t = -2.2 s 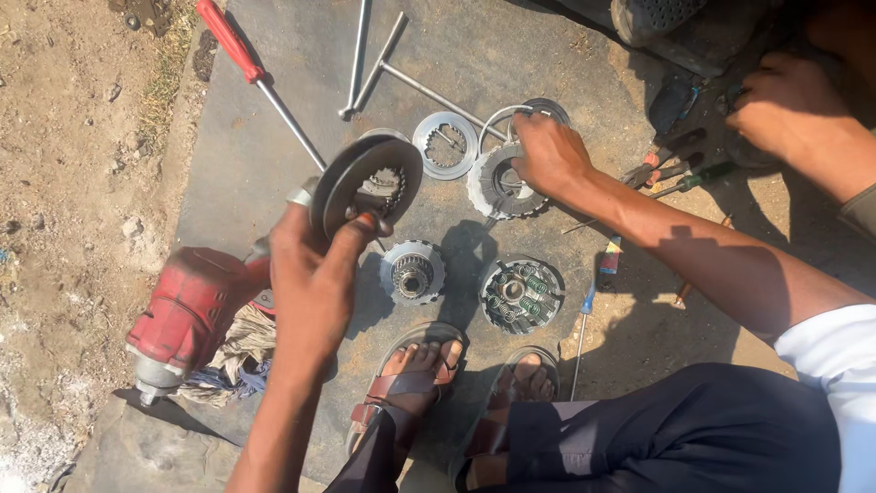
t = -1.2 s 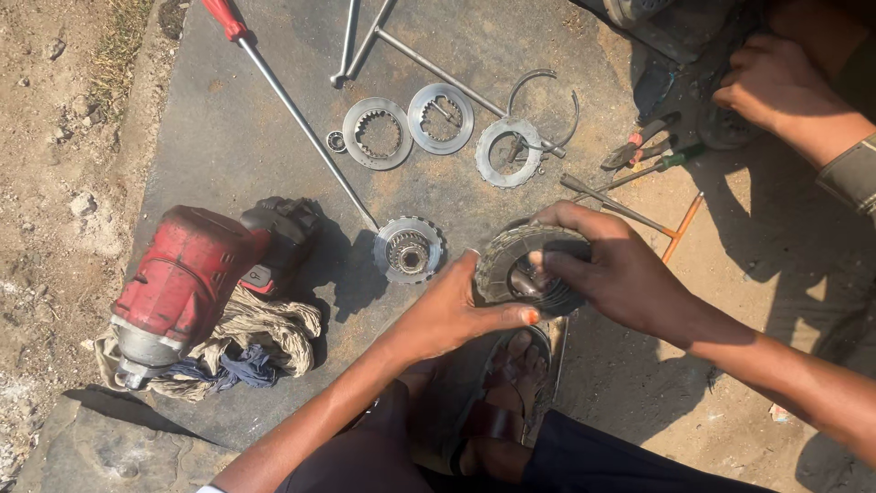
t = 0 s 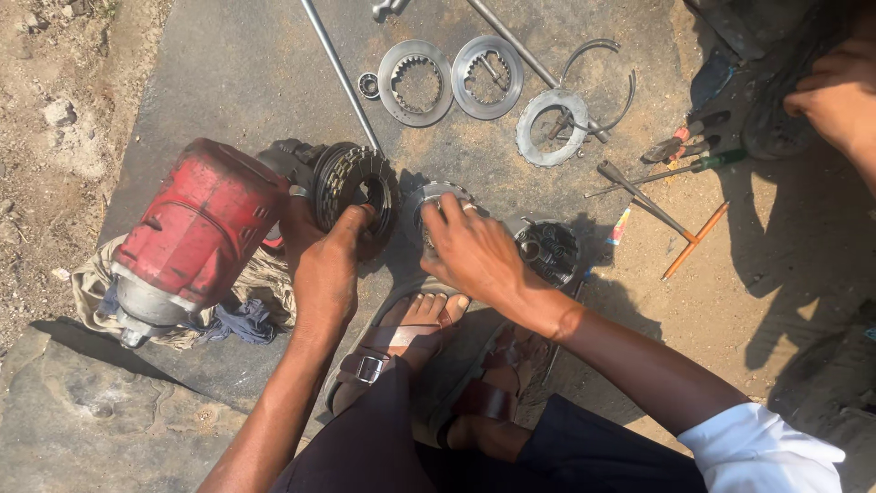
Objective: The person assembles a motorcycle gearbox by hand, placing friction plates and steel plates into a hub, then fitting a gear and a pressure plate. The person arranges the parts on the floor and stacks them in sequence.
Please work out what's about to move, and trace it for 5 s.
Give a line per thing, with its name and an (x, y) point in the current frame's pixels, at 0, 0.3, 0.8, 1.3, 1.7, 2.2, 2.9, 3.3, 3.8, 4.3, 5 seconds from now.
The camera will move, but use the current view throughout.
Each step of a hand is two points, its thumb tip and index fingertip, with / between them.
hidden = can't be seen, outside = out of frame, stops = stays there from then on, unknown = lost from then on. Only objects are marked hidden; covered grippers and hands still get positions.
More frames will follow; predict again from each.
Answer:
stack of dark clutch plates: (355, 196) (356, 197) (357, 202) (351, 189) (384, 217) (422, 228) (396, 229) (392, 230) (411, 234) (431, 228) (442, 241)
silver clutch hub with shaft: (443, 214) (436, 212) (433, 236) (454, 207) (465, 185) (471, 172) (459, 136) (447, 163) (474, 152) (481, 171) (440, 183)
small steel gear: (441, 227) (441, 226) (444, 251) (469, 225) (483, 193) (482, 179) (481, 148) (458, 170) (504, 179) (496, 181) (433, 186)
left hand: (364, 210)/(333, 200) (366, 209)/(341, 194) (365, 216)/(337, 206) (363, 215)/(355, 248) (383, 221)/(379, 229) (428, 217)/(414, 210) (395, 219)/(385, 217) (398, 218)/(389, 219) (405, 220)/(401, 228) (424, 222)/(405, 188) (466, 199)/(447, 157)
right hand: (430, 265)/(439, 216) (434, 245)/(449, 208) (423, 279)/(447, 240) (448, 247)/(473, 212) (453, 206)/(477, 169) (454, 179)/(485, 164) (447, 156)/(480, 137) (444, 154)/(477, 144) (471, 152)/(507, 154) (467, 164)/(505, 152) (543, 63)/(559, 48)

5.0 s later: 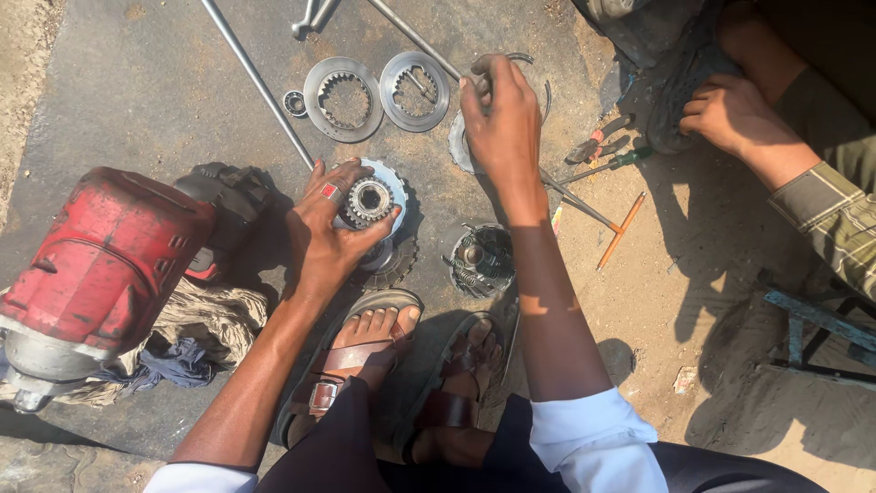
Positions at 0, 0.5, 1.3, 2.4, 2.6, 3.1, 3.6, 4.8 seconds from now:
silver clutch hub with shaft: (374, 196) (381, 190) (365, 183) (379, 180) (387, 177) (372, 186) (366, 180) (414, 158)
small steel gear: (368, 200) (386, 196) (364, 195) (385, 166) (398, 155) (305, 200) (316, 210) (355, 186)
large steel T-handle wrench: (435, 56) (433, 36) (497, 146) (482, 148) (499, 119) (468, 20) (527, 63) (527, 63)
left hand: (399, 208)/(375, 167) (413, 218)/(392, 162) (386, 219)/(364, 164) (410, 184)/(383, 134) (422, 180)/(394, 127) (342, 206)/(319, 190) (351, 214)/(324, 195) (376, 204)/(352, 164)
right hand: (459, 69)/(473, 54) (445, 54)/(455, 45) (514, 163)/(524, 155) (500, 175)/(498, 145) (517, 151)/(516, 119) (474, 31)/outside (388, 197)/(388, 165) (560, 218)/(565, 201)

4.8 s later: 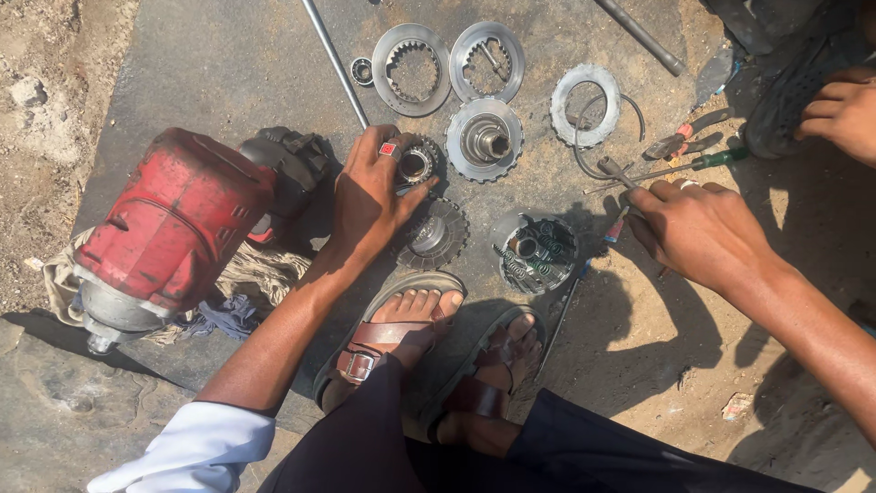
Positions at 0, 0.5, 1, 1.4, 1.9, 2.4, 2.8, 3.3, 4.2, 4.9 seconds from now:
stack of dark clutch plates: (431, 233) (424, 224) (405, 218) (411, 241) (449, 243) (474, 256) (462, 251) (444, 239) (427, 251) (440, 187)
steel plate with inner teeth: (486, 63) (486, 63) (486, 63) (486, 63) (486, 63) (486, 63) (486, 63) (486, 63) (524, 55) (526, 108)
left hand: (434, 185)/(415, 139) (423, 210)/(402, 177) (395, 217)/(364, 195) (410, 233)/(393, 228) (410, 265)/(435, 248) (475, 263)/(465, 237) (458, 247)/(451, 214) (438, 234)/(438, 222) (424, 237)/(423, 228) (430, 183)/(426, 144)
right hand: (634, 222)/(642, 203) (563, 175)/(572, 154) (650, 245)/(658, 217) (641, 244)/(645, 213) (576, 278)/(574, 242) (487, 286)/(496, 259) (471, 292)/(493, 260) (488, 136)/(509, 114) outside/(545, 17) (471, 154)/(507, 81)

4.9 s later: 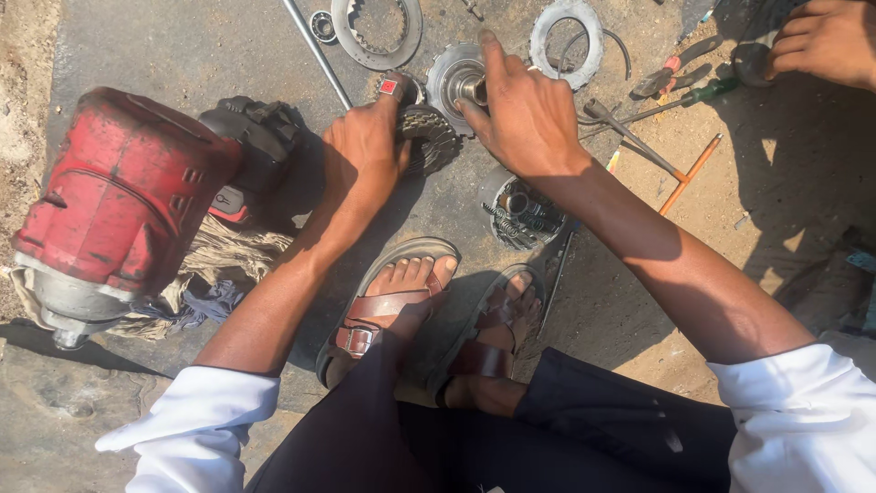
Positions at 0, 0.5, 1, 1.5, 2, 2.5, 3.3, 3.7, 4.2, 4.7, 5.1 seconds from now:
stack of dark clutch plates: (422, 141) (385, 162) (380, 226) (370, 215) (350, 224) (364, 225) (383, 196) (386, 233) (422, 232) (391, 231) (356, 236)
single dark friction plate: hidden hidden hidden hidden hidden hidden hidden hidden (446, 248) (446, 223) (441, 202)
silver clutch hub with shaft: (463, 89) (472, 111) (422, 165) (411, 156) stops
steel plate with inner teeth: (504, 37) (508, 79) (449, 131) (500, 216) (421, 169) (406, 148) stops
left hand: (411, 138)/(401, 95) (378, 166)/(352, 129) (366, 215)/(342, 190) (359, 206)/(336, 197) (350, 208)/(338, 198) (360, 204)/(352, 193) (332, 183)/(345, 168) (353, 223)/(348, 214) (417, 226)/(418, 199) (373, 221)/(378, 221) (344, 219)/(344, 201)
right hand: (451, 99)/(482, 9) (473, 128)/(483, 57) (451, 183)/(459, 130) (553, 261)/(510, 248) (464, 222)/(439, 206) (459, 184)/(450, 141) (434, 156)/(428, 127) (468, 157)/(463, 95) (476, 227)/(480, 210) (481, 192)/(469, 191) (485, 181)/(475, 177)

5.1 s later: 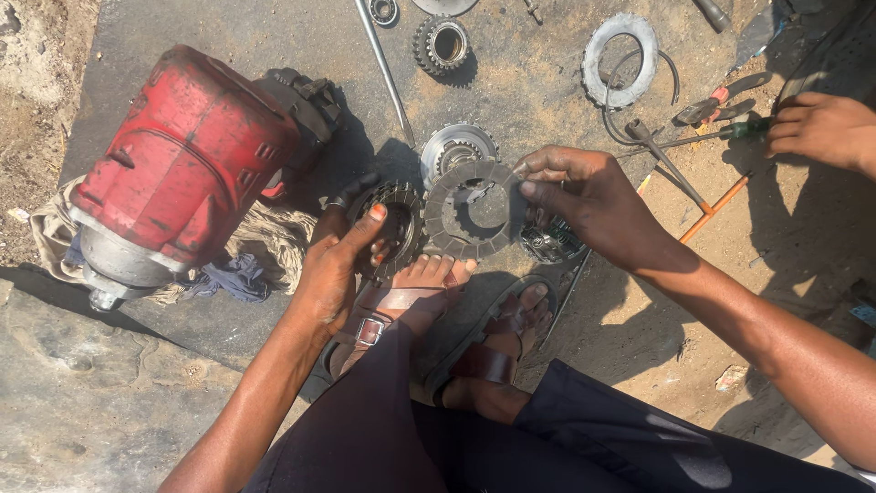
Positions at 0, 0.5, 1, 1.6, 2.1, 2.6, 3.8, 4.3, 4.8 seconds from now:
stack of dark clutch plates: (385, 230) (366, 236) (373, 231) (371, 231) (361, 228) (370, 228) (404, 211) (390, 211) (374, 203)
single dark friction plate: (475, 208) (465, 165) (459, 165) (460, 169) (571, 258) (577, 302) (476, 214) (470, 185) (465, 166)
left hand: (377, 212)/(376, 192) (351, 204)/(362, 208) (360, 200)/(370, 201) (361, 198)/(371, 198) (348, 196)/(351, 212) (350, 190)/(354, 208) (425, 213)/(429, 209) (413, 211)/(402, 189) (393, 197)/(386, 173)
right hand: (523, 193)/(513, 187) (507, 160)/(505, 151) (499, 156)/(500, 146) (495, 157)/(493, 146) (606, 230)/(617, 232) (606, 273)/(606, 264) (473, 164)/(464, 151) (508, 176)/(503, 159) (502, 151)/(499, 130)

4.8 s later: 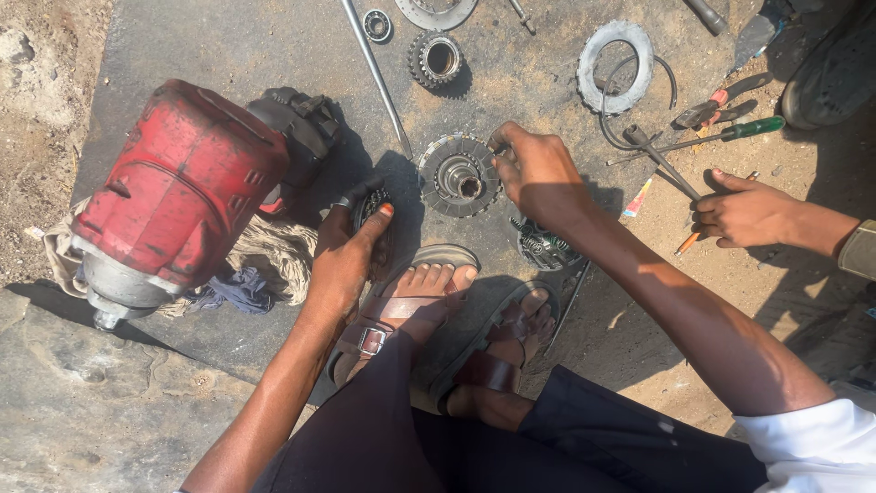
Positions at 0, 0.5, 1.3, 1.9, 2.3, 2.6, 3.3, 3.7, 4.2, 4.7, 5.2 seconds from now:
stack of dark clutch plates: (370, 215) (373, 216) (377, 215) (376, 215) (374, 213) (374, 214) (370, 232) stops
small steel gear: (437, 59) (437, 59) (437, 59) (437, 59) (437, 59) (437, 59) (437, 59) (437, 59) (478, 136) (469, 191) (472, 193)
left hand: (388, 210)/(382, 185) (389, 210)/(383, 186) (392, 209)/(387, 188) (392, 208)/(386, 187) (390, 208)/(383, 186) (387, 207)/(376, 193) (351, 211)/(366, 216) (359, 207)/(373, 208) (359, 203)/(371, 209) (362, 206)/(371, 218) (363, 208)/(373, 209)
right hand: (497, 161)/(494, 140) (495, 156)/(494, 138) (492, 155)/(490, 132) (483, 164)/(487, 133) (484, 163)/(488, 135) (508, 143)/(514, 120) (501, 130)/(510, 102) (447, 111)/(457, 28) (467, 166)/(479, 105) (471, 222)/(468, 164) (471, 225)/(470, 169)

